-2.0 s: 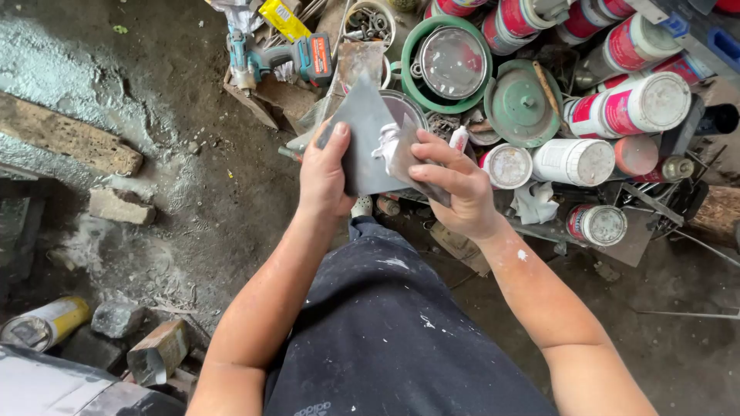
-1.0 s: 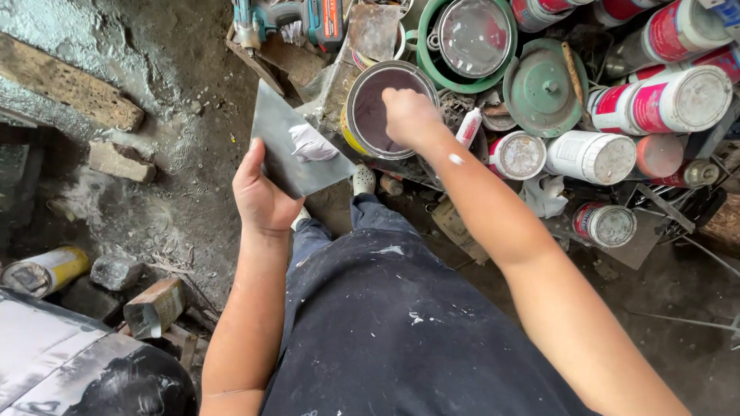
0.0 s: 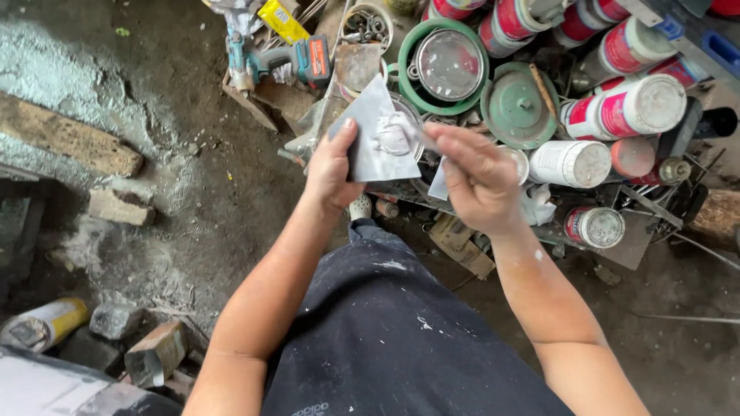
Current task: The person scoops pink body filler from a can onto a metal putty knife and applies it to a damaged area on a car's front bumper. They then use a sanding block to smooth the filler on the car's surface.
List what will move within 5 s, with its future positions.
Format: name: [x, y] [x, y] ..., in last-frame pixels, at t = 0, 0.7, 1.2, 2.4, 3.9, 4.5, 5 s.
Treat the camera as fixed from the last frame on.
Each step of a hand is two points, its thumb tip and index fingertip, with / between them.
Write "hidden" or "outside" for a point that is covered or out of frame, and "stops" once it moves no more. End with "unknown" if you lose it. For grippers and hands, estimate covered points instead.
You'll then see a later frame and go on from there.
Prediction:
wide metal putty blade with pink filler: [376, 139] [367, 158] [311, 135] [402, 131] [389, 127] [412, 134] [370, 107]
thin metal spreader blade: [425, 141] [417, 132] [376, 118] [439, 122] [452, 159] [460, 126] [423, 153]
left hand: [351, 120]/[366, 112] [341, 141]/[351, 127] [286, 123]/[299, 105] [387, 105]/[407, 107] [360, 114]/[369, 101] [398, 152]/[406, 122] [358, 120]/[355, 89]
right hand: [444, 158]/[439, 137] [416, 155]/[416, 139] [403, 132]/[382, 117] [455, 156]/[446, 142] [446, 188]/[471, 142] [431, 182]/[446, 131] [412, 210]/[406, 179]

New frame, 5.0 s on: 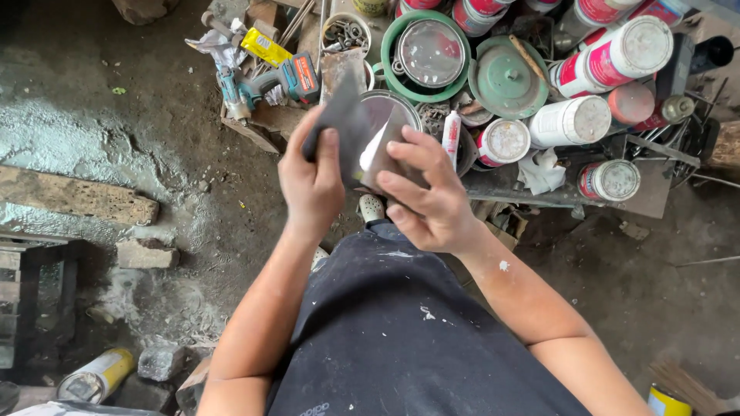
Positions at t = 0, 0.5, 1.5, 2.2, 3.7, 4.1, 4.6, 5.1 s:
wide metal putty blade with pink filler: [339, 119] [362, 148] [329, 127] [274, 206] [327, 185] [362, 187] [372, 201] [380, 201]
thin metal spreader blade: [387, 153] [424, 143] [319, 99] [265, 150] [319, 135] [354, 136] [370, 148] [378, 145]
round metal can lid: [431, 53] [431, 53] [431, 53] [402, 55] [369, 124] stops
white and red hardener tube: [451, 139] [451, 139] [451, 139] [451, 139] [435, 150] [425, 193] [401, 176] [409, 178]
left hand: [329, 131]/[323, 104] [332, 131]/[349, 120] [289, 121]/[294, 96] [244, 193]/[253, 182] [299, 163]/[311, 156] [338, 168]/[349, 163] [357, 177]/[371, 174] [367, 176]/[380, 169]
right hand: [387, 206]/[374, 177] [412, 182]/[411, 145] [409, 185]/[394, 156] [395, 104]/[397, 98] [436, 143]/[438, 121] [432, 168]/[416, 158] [416, 176]/[416, 156] [426, 174]/[422, 157]

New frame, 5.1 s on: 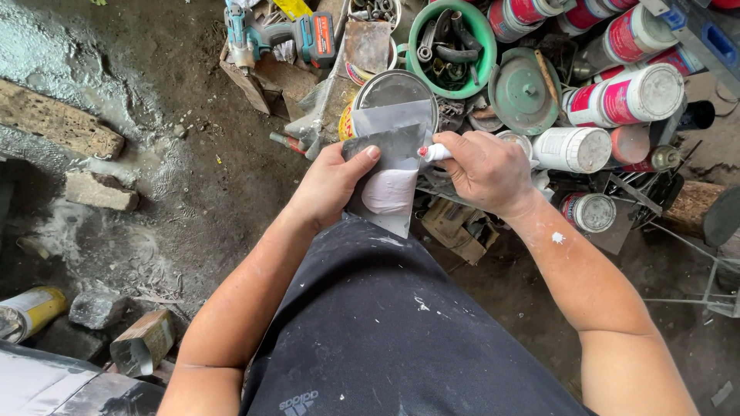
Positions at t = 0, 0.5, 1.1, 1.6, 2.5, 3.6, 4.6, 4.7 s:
wide metal putty blade with pink filler: [384, 177] [384, 174] [357, 155] [374, 167] [279, 163] [225, 153] [154, 178] [141, 193]
thin metal spreader blade: [391, 119] [392, 115] [347, 87] [369, 100] [355, 80] [276, 144] [221, 173] [215, 186]
white and red hardener tube: [437, 153] [441, 149] [445, 98] [448, 153] stops
left hand: [376, 149]/[388, 145] [378, 146]/[388, 141] [343, 140]/[351, 130] [350, 148]/[361, 135] [239, 169]/[254, 150] [199, 163]/[203, 144] [166, 203]/[135, 181] [149, 221]/[112, 199]
right hand: [437, 155]/[437, 137] [443, 152]/[441, 133] [438, 109]/[429, 88] [420, 95]/[392, 77] [395, 73]/[366, 32] [299, 187]/[267, 164] [253, 220]/[217, 211] [255, 232]/[223, 230]

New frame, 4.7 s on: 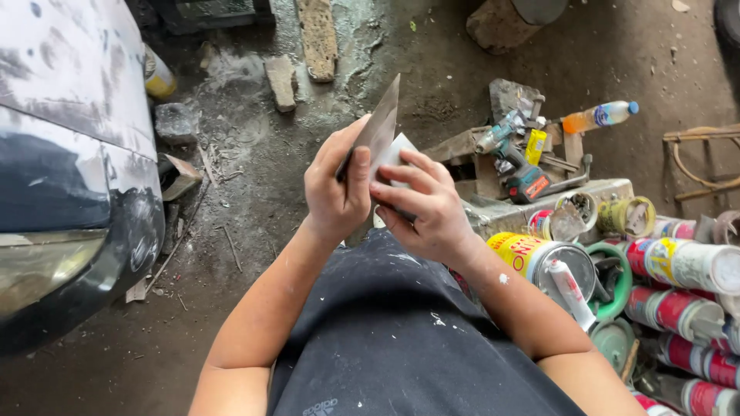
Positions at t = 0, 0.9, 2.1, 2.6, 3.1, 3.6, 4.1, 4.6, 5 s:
wide metal putty blade with pink filler: [378, 127] [338, 133] [319, 125] [333, 134] [289, 115] [311, 113] [301, 134] [304, 130] [307, 139]
thin metal spreader blade: [397, 162] [373, 134] [363, 135] [406, 114] [360, 149] [360, 128] [383, 129] [355, 158] [394, 132]
left hand: [362, 143]/[363, 117] [314, 133]/[310, 113] [303, 130]/[310, 117] [300, 139]/[309, 127] [276, 141]/[265, 113] [290, 128]/[292, 111] [263, 132]/[275, 115] [299, 152]/[296, 131] [274, 137]/[286, 122]
right hand: [382, 209]/[374, 189] [378, 178]/[374, 142] [365, 194]/[346, 168] [395, 146]/[397, 100] [364, 194]/[350, 167] [358, 189]/[344, 161] [385, 166]/[374, 135] [357, 201]/[341, 183] [395, 166]/[386, 139]

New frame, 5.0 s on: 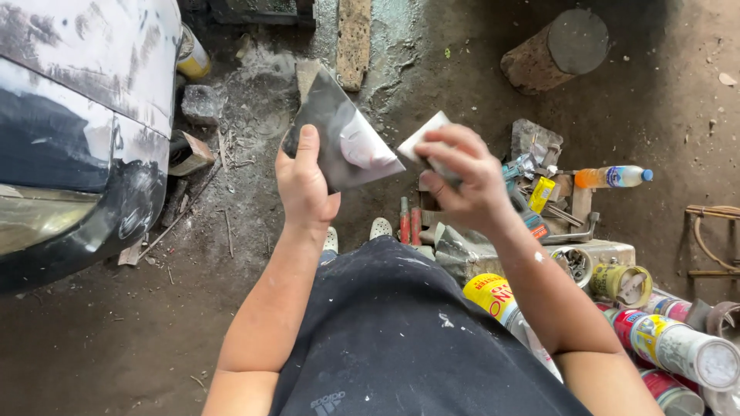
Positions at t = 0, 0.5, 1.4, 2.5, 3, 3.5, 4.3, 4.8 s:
wide metal putty blade with pink filler: [341, 136] [360, 131] [359, 134] [347, 123] [339, 134] [360, 142] [376, 131] [325, 131]
thin metal spreader blade: [429, 144] [415, 145] [438, 131] [394, 168] [424, 136] [402, 153] [411, 148] [385, 145]
left hand: [310, 128]/[323, 116] [341, 131]/[343, 118] [320, 129]/[335, 119] [344, 143]/[346, 122] [307, 130]/[319, 114] [333, 130]/[341, 122] [357, 129]/[355, 113] [306, 137]/[309, 126]
right hand: [424, 178]/[421, 150] [400, 195]/[390, 171] [427, 161]/[431, 122] [385, 213]/[370, 193] [417, 171]/[413, 142] [416, 190]/[401, 149] [410, 196]/[406, 173] [381, 196]/[363, 174]

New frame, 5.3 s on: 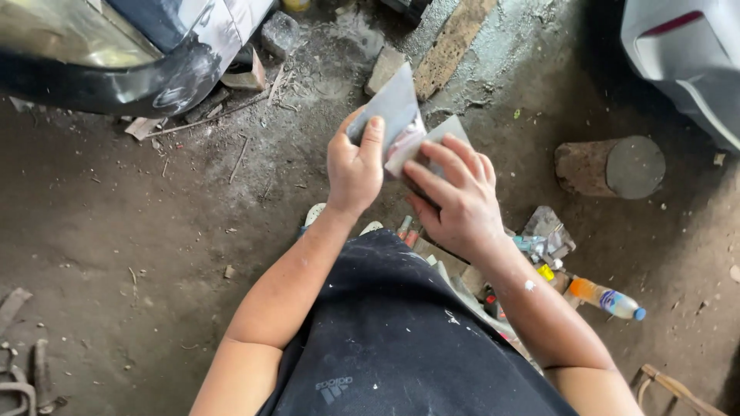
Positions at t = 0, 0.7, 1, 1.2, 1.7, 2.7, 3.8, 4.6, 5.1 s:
wide metal putty blade with pink filler: [391, 118] [351, 122] [387, 107] [364, 101] [354, 117] [317, 101] [352, 122] [355, 134] [355, 116]
thin metal spreader blade: [439, 147] [429, 147] [417, 131] [400, 153] [449, 132] [379, 149] [381, 144] [387, 151] [389, 138]
left hand: [375, 123]/[377, 111] [318, 117]/[330, 108] [372, 128]/[377, 101] [347, 120]/[349, 93] [329, 112]/[342, 107] [300, 118]/[316, 105] [325, 115]/[325, 96] [320, 117]/[330, 105] [345, 141]/[346, 112]
right hand: [413, 201]/[409, 167] [424, 183]/[416, 150] [396, 184]/[388, 156] [389, 201]/[378, 178] [433, 167]/[438, 137] [373, 197]/[360, 174] [388, 206]/[376, 177] [395, 203]/[382, 161] [370, 191]/[360, 164]

